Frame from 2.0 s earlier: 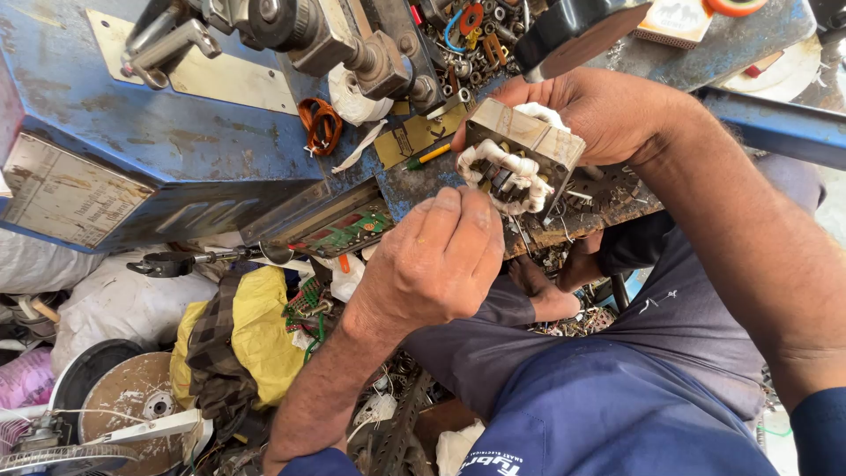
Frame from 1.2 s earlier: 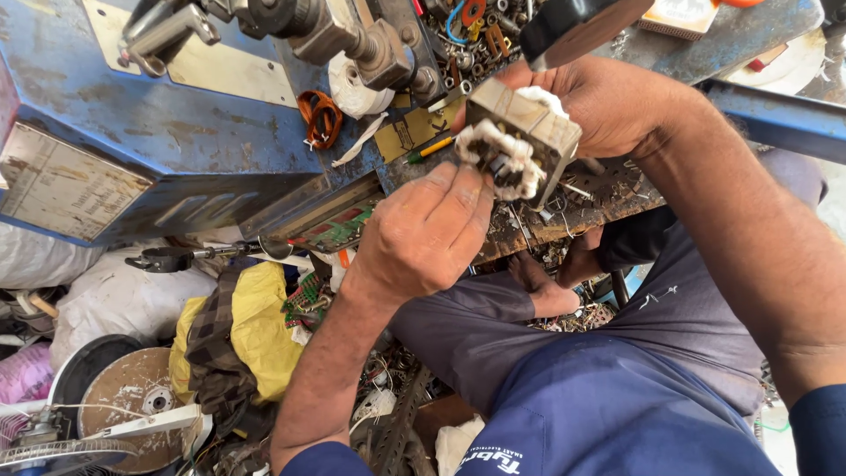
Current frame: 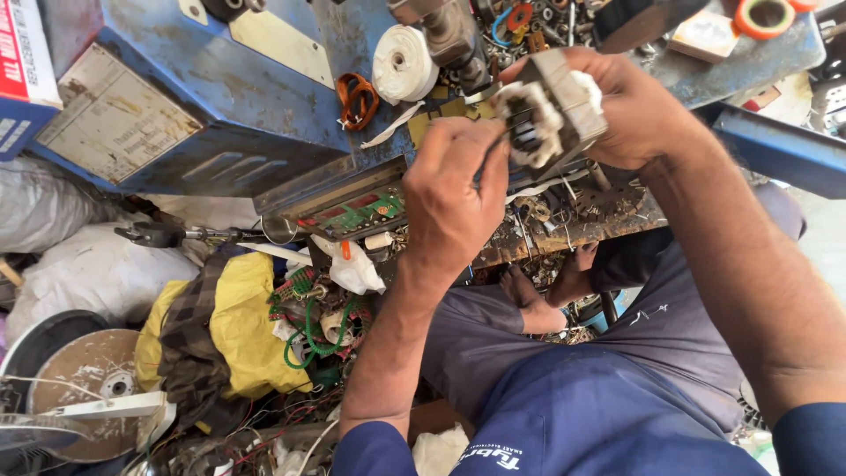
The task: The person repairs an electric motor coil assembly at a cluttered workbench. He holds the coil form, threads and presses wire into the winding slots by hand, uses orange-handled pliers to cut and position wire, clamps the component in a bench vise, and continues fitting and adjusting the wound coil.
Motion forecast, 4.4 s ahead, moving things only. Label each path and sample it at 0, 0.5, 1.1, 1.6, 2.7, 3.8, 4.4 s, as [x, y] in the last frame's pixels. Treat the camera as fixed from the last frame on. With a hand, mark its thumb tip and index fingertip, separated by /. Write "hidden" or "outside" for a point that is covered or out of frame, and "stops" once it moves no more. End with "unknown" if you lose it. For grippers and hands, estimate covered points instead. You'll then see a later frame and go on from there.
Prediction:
steel motor stator with white-taped winding: [553, 110] [546, 110] [553, 110] [549, 99] [525, 119] [532, 104] [546, 94]
small brown slot wedge: [485, 164] hidden hidden hidden [606, 101] [612, 75] [612, 75]
left hand: [501, 144]/[497, 124] [507, 141]/[508, 123] [503, 126]/[492, 94] [493, 110]/[490, 83] [514, 136]/[488, 55] [522, 124]/[519, 71] [534, 115]/[530, 58]
right hand: [539, 120]/[513, 76] [540, 109]/[511, 73] [541, 107]/[528, 78] [542, 82]/[527, 67] [615, 140]/[612, 107] [574, 171]/[555, 119] [541, 188]/[541, 126]

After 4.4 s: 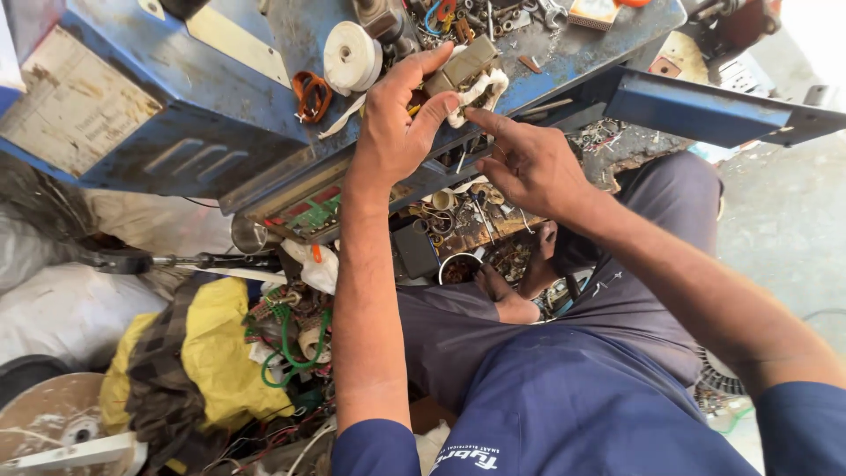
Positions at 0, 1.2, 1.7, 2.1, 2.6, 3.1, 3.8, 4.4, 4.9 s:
left hand: [459, 95]/[448, 46] [468, 94]/[451, 45] [459, 119]/[431, 42] [461, 126]/[432, 31] [468, 131]/[451, 44] [458, 132]/[453, 46] [421, 119]/[395, 58] [490, 153]/[488, 150] [455, 169]/[440, 158]
right hand: [482, 168]/[471, 110] [475, 150]/[492, 123] [487, 168]/[482, 105] [483, 159]/[480, 104] [474, 153]/[484, 103] [494, 155]/[499, 118] [501, 137]/[506, 129] [506, 174]/[507, 173] [587, 120]/[597, 95]

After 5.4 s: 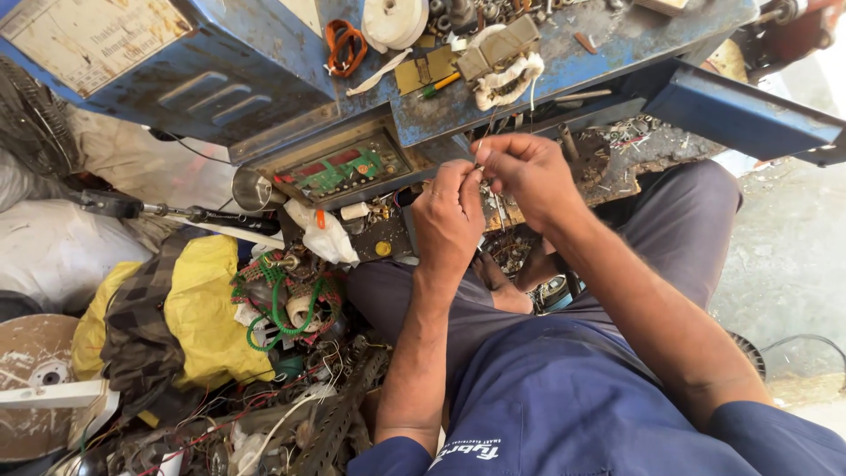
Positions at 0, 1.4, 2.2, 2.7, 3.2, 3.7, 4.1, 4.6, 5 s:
steel motor stator with white-taped winding: [502, 58] [504, 58] [523, 49] stops
orange copper wire coil: [348, 50] [350, 48] [449, 97] [537, 104] [541, 124] [529, 124] [525, 137] [518, 162] [534, 187]
left hand: [475, 169]/[471, 165] [345, 79]/[328, 52] [434, 131]/[408, 108] [472, 129]/[469, 91] [460, 108]/[453, 82] [500, 138]/[508, 109] [495, 151]/[511, 119] [518, 162]/[519, 139] [531, 197]/[543, 167]
right hand: [482, 154]/[476, 150] [529, 58]/[537, 25] [500, 149]/[497, 124] [565, 96]/[539, 111] [561, 109]/[545, 130] [531, 133]/[522, 139] [538, 136]/[527, 153] [550, 167]/[545, 147] [549, 186]/[526, 161]

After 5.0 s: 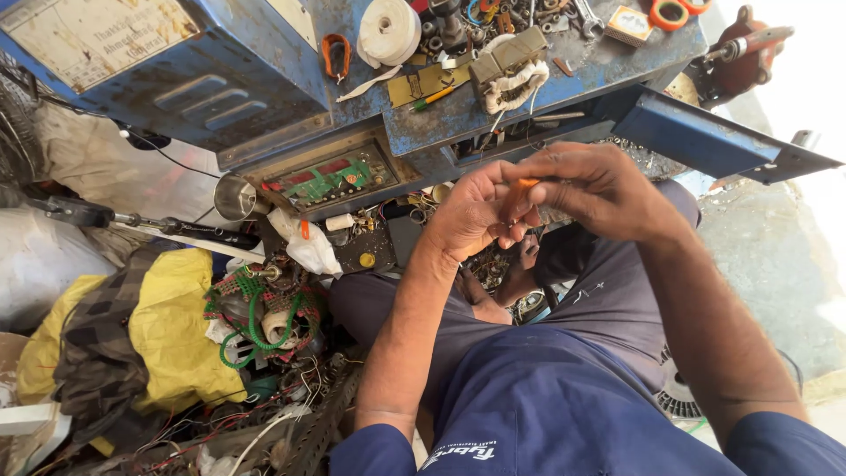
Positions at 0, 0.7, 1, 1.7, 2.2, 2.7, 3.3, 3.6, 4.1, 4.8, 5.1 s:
steel motor stator with white-taped winding: [510, 67] [510, 67] [510, 67] [510, 67] [510, 67] [510, 67] [510, 67] [510, 67] [510, 67] [532, 65] [532, 68]
orange copper wire coil: [520, 197] [528, 166] [526, 173] [526, 162] [511, 134] [503, 133] [518, 147] [544, 144] [605, 103] [587, 71] [584, 62]
left hand: [518, 205]/[528, 178] [507, 187]/[483, 149] [525, 182]/[506, 144] [527, 175]/[513, 127] [493, 131]/[488, 102] [485, 129]/[476, 100] [504, 144]/[498, 110] [522, 162]/[532, 142] [505, 90]/[508, 48] [493, 73]/[501, 55] [516, 81]/[530, 64]
right hand: [536, 193]/[514, 170] [543, 154]/[535, 137] [526, 171]/[527, 139] [545, 166]/[532, 149] [583, 142]/[576, 137] [589, 154]/[576, 165] [526, 172]/[524, 153] [542, 174]/[541, 156] [599, 130]/[608, 124] [598, 99]/[596, 80] [586, 99]/[585, 68]

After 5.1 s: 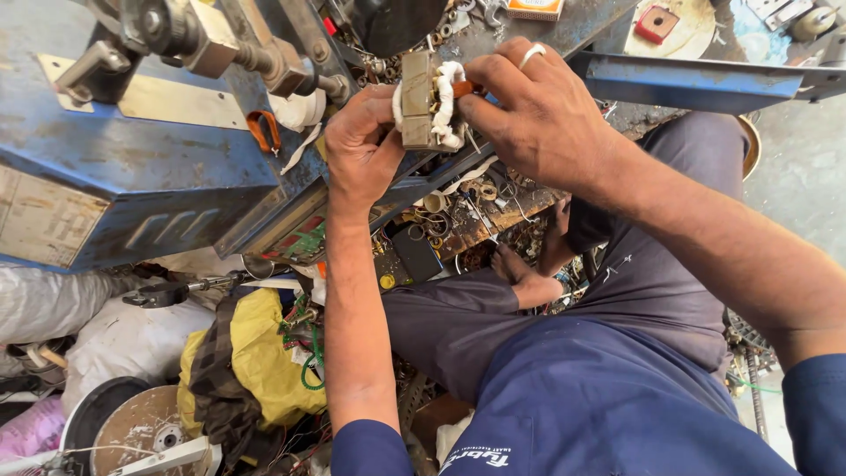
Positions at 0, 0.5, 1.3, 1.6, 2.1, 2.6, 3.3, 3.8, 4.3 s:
steel motor stator with white-taped winding: [426, 100] [417, 93] [420, 94] [429, 87] [436, 84] [432, 93] [424, 86] stops
orange copper wire coil: [465, 91] [452, 79] [458, 76] [463, 79] [502, 56] [607, 63] [542, 139] [481, 219] [507, 248]
left hand: [413, 121]/[415, 107] [423, 108]/[431, 96] [418, 107]/[418, 86] [459, 157]/[416, 120] [458, 123]/[432, 116] [449, 139]/[381, 54] [412, 183]/[364, 90] [459, 222]/[440, 174] [490, 246]/[488, 238]
right hand: [483, 124]/[465, 100] [468, 113]/[456, 90] [485, 114]/[450, 80] [489, 127]/[465, 96] [536, 87]/[514, 71] [595, 105]/[566, 101] [551, 172]/[558, 150] [522, 261]/[499, 219] [541, 273]/[520, 248]

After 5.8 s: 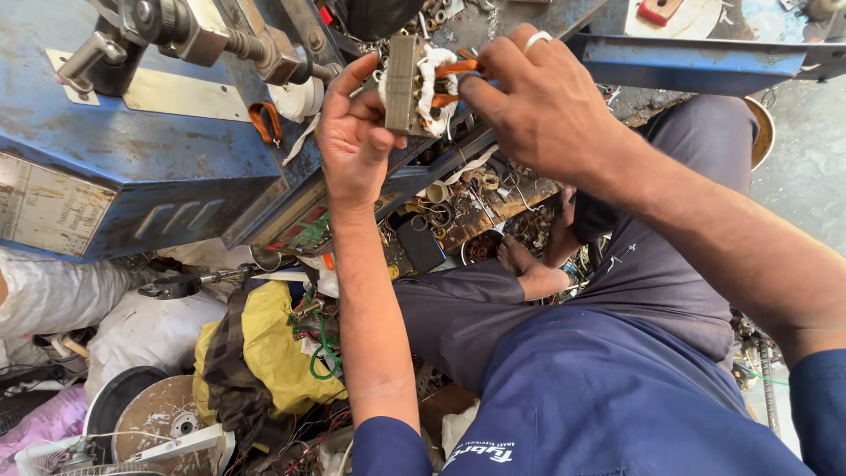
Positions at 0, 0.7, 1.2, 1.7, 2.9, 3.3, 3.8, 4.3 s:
steel motor stator with white-taped winding: [412, 87] [415, 87] [416, 89] [418, 111] [427, 135] [420, 121] [426, 100] [436, 87]
orange copper wire coil: [453, 82] [445, 73] [448, 76] [459, 53] [455, 34] hidden hidden hidden
left hand: [384, 136]/[370, 61] [409, 110]/[417, 98] [412, 100]/[411, 88] [428, 106]/[421, 79] [431, 113]/[418, 82] [426, 98]/[413, 78] [409, 119]/[410, 97] [408, 133]/[409, 117]
right hand: [495, 110]/[470, 90] [468, 116]/[457, 84] [481, 81]/[475, 51] [491, 98]/[464, 62] [493, 69]/[472, 38] [483, 105]/[464, 71] [457, 118]/[451, 101] [455, 99]/[415, 54]

